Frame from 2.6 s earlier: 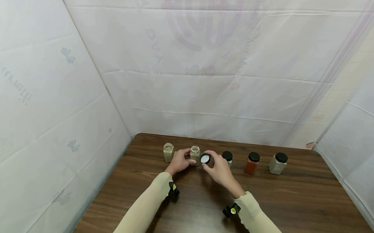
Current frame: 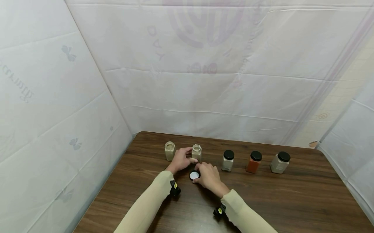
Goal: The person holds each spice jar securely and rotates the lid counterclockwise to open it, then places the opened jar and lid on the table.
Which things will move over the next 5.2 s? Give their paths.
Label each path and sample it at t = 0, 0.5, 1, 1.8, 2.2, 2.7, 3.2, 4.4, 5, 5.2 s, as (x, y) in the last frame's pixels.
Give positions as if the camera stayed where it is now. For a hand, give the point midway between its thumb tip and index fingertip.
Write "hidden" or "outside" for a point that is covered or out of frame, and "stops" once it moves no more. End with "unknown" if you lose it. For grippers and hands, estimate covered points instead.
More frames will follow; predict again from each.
left hand: (192, 154) (192, 154) (192, 155) (192, 155) (192, 155) (191, 153) (190, 152) (189, 147) stops
right hand: (189, 177) (189, 178) (189, 178) (191, 176) (192, 176) (193, 173) (194, 171) (204, 162) (218, 157) (221, 155)

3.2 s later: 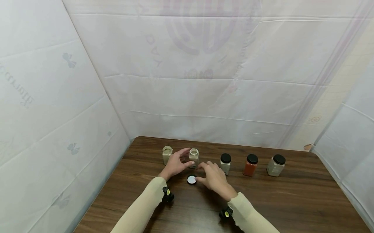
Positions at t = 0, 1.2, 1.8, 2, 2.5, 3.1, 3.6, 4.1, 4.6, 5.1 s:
left hand: (188, 156) (187, 150) (187, 149) (188, 149) (190, 148) (195, 149) (203, 154) (210, 157) (216, 159) (218, 162)
right hand: (192, 174) (201, 165) (215, 159) (218, 158) (224, 158) (227, 157) (227, 156) (227, 156) (226, 156) (223, 157)

